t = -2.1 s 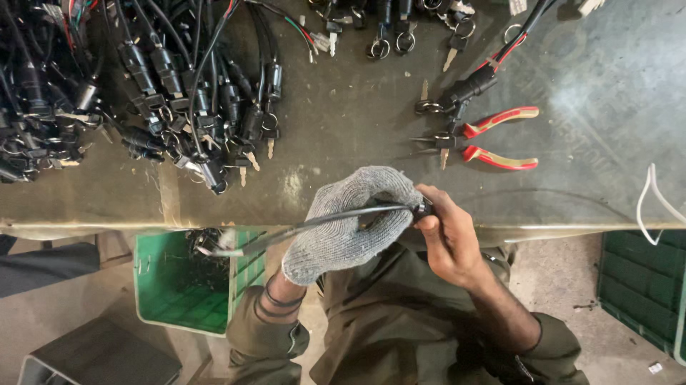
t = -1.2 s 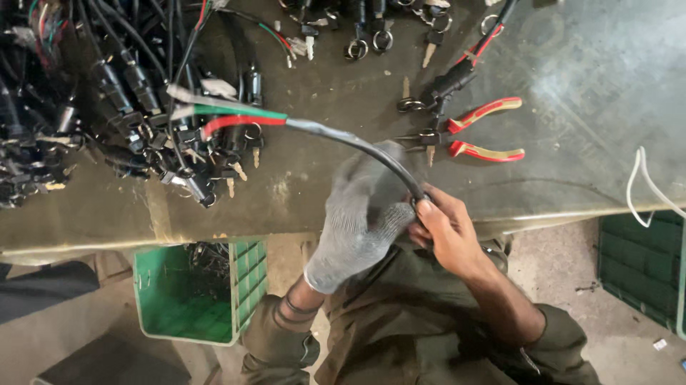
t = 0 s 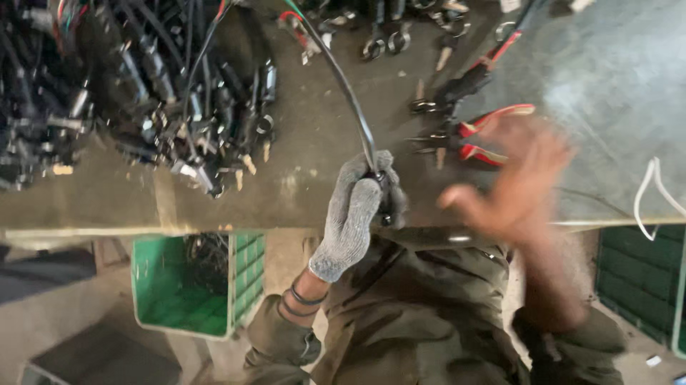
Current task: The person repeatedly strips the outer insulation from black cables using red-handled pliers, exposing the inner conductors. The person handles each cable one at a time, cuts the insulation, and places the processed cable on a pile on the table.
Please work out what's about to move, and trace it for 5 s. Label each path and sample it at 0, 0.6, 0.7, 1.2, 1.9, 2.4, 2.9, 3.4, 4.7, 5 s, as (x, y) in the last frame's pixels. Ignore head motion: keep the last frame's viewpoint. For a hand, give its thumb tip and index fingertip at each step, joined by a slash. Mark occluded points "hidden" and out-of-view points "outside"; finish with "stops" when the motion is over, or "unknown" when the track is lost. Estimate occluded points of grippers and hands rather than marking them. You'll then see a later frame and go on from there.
red-handled pliers: (467, 140) (519, 186) (453, 202) (443, 214) (438, 215) (430, 213) (429, 213) (429, 195) (501, 157) (501, 157)
black key switch with cable: (375, 176) (404, 213) (404, 224) (405, 234) (405, 209) (407, 207) (405, 227) (400, 185) hidden hidden
black key switch with cable: (474, 78) (474, 78) (474, 78) (474, 78) (474, 78) (474, 78) (474, 78) (474, 78) (367, 211) (401, 228)
left hand: (370, 187)/(384, 164) (392, 224)/(412, 203) (394, 235)/(410, 205) (416, 256)/(403, 187) (395, 223)/(391, 189) (400, 237)/(384, 179) (413, 252)/(403, 183) (401, 212)/(389, 153) (353, 192)/(362, 172) (327, 234)/(364, 196)
right hand: (437, 196)/(482, 129) (453, 201)/(452, 192) (433, 206)/(433, 189) (413, 209)/(436, 198) (429, 221)/(444, 204) (407, 209)/(429, 197) (416, 208)/(424, 192) (433, 199)/(438, 185) (357, 258)/(364, 252) (412, 244)/(417, 215)

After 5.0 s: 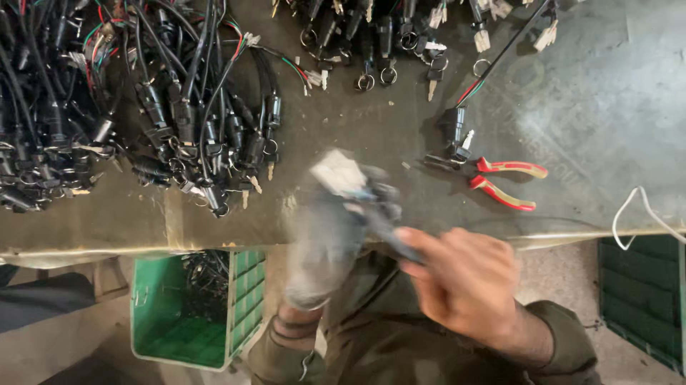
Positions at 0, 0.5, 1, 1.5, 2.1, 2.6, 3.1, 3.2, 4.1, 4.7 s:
black key switch with cable: (391, 235) (400, 249) (398, 241) (468, 287) (375, 226) (397, 213) (408, 218) (408, 219) (405, 230) (400, 204)
left hand: (325, 245)/(359, 211) (344, 215)/(365, 207) (376, 247)/(381, 221) (458, 310)/(466, 279) (376, 243)/(391, 227) (396, 233)/(381, 207) (405, 231)/(394, 208) (406, 231)/(397, 208) (409, 262)/(415, 238) (402, 222)/(401, 180)
right hand: (406, 256)/(409, 228) (393, 256)/(394, 230) (393, 253)/(408, 263) (547, 251)/(502, 260) (480, 138)/(489, 90) (411, 217)/(405, 192) (417, 228)/(412, 203) (415, 227)/(411, 201) (407, 240)/(408, 246) (413, 232)/(425, 194)

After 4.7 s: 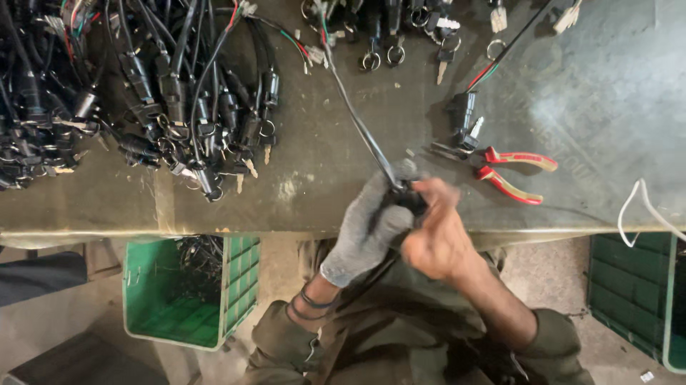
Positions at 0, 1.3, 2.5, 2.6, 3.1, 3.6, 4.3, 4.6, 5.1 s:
red-handled pliers: (492, 165) (433, 213) (424, 218) (426, 227) (431, 186) (437, 184) stops
black key switch with cable: (402, 194) (395, 223) (393, 213) (399, 229) (218, 155) hidden hidden hidden hidden
black key switch with cable: (464, 107) (464, 107) (464, 107) (464, 107) (464, 107) (476, 130) (390, 217) (384, 232) (394, 218)
left hand: (403, 213)/(403, 168) (410, 245)/(387, 178) (401, 233)/(382, 177) (410, 258)/(401, 190) (240, 149)/(204, 95) (412, 182)/(396, 126) (385, 209)/(398, 184) (347, 216)/(386, 190) (370, 210)/(393, 186)
right hand: (413, 222)/(426, 183) (421, 219)/(423, 186) (410, 220)/(423, 207) (404, 214)/(419, 208) (400, 229)/(429, 169) (467, 157)/(472, 149) (430, 218)/(418, 205) (396, 245)/(397, 229) (399, 223)/(398, 214)

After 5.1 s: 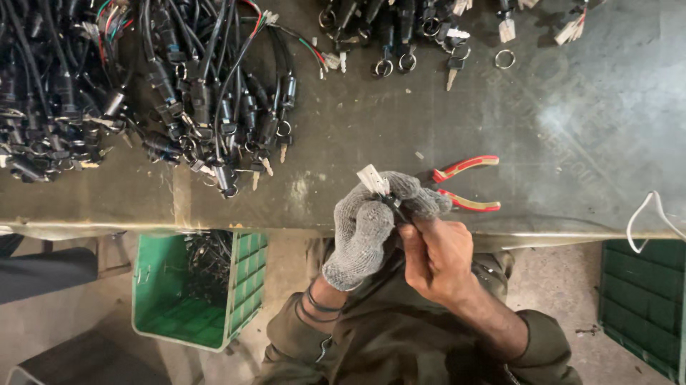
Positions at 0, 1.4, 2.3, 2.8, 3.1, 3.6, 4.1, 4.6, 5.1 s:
black key switch with cable: (403, 216) (417, 221) (478, 276) (380, 208) (410, 199) (415, 215) (417, 220) (421, 204) (415, 228)
left hand: (379, 208)/(402, 187) (400, 223)/(410, 195) (458, 304)/(460, 271) (370, 224)/(389, 204) (399, 209)/(384, 184) (397, 239)/(379, 219) (416, 237)/(399, 217) (417, 222)/(410, 199) (416, 262)/(432, 226)
right hand: (407, 224)/(406, 214) (420, 216)/(406, 233) (655, 200)/(641, 239) (429, 185)/(429, 146) (415, 222)/(416, 191) (423, 233)/(422, 198) (426, 233)/(420, 202) (427, 218)/(419, 219) (419, 252)/(409, 254)

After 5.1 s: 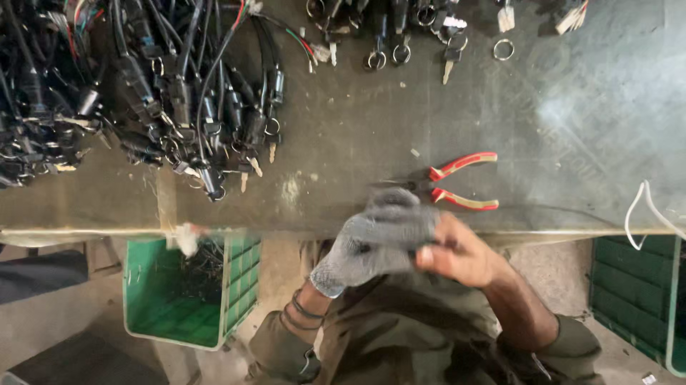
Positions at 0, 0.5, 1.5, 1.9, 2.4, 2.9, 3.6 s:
red-handled pliers: (441, 184) (441, 184) (439, 213) (434, 219) (437, 218) (442, 227) (432, 226)
black key switch with cable: (413, 230) (412, 196) (408, 237) (408, 240) (406, 238) (407, 228) (403, 219)
left hand: (413, 264)/(430, 226) (410, 233)/(417, 204) (398, 240)/(412, 210) (393, 246)/(405, 207) (421, 265)/(404, 191) (416, 244)/(394, 193) (413, 244)/(388, 181)
right hand: (415, 251)/(405, 252) (423, 225)/(430, 200) (424, 216)/(427, 190) (423, 220)/(424, 198) (420, 221)/(431, 207) (418, 221)/(443, 217) (420, 229)/(432, 214)

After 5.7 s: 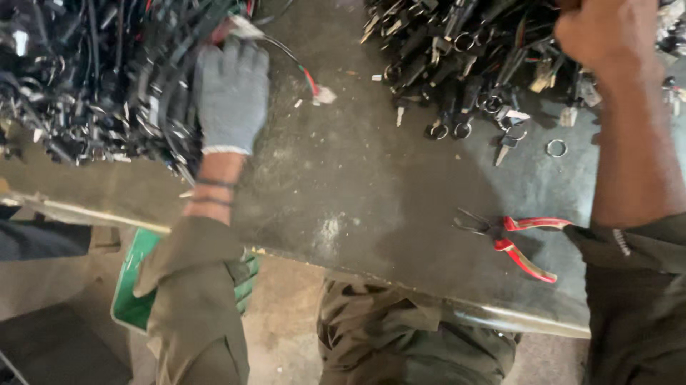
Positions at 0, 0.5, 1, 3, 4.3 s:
pile of black key switches with cables: (177, 86) (187, 99) stops
bunch of black key switches with cables: hidden hidden (488, 70) hidden (504, 148)
left hand: (262, 76)/(253, 55) (344, 164)/(338, 133) (369, 187)/(343, 139) (444, 215)/(468, 194) (458, 259)/(470, 216)

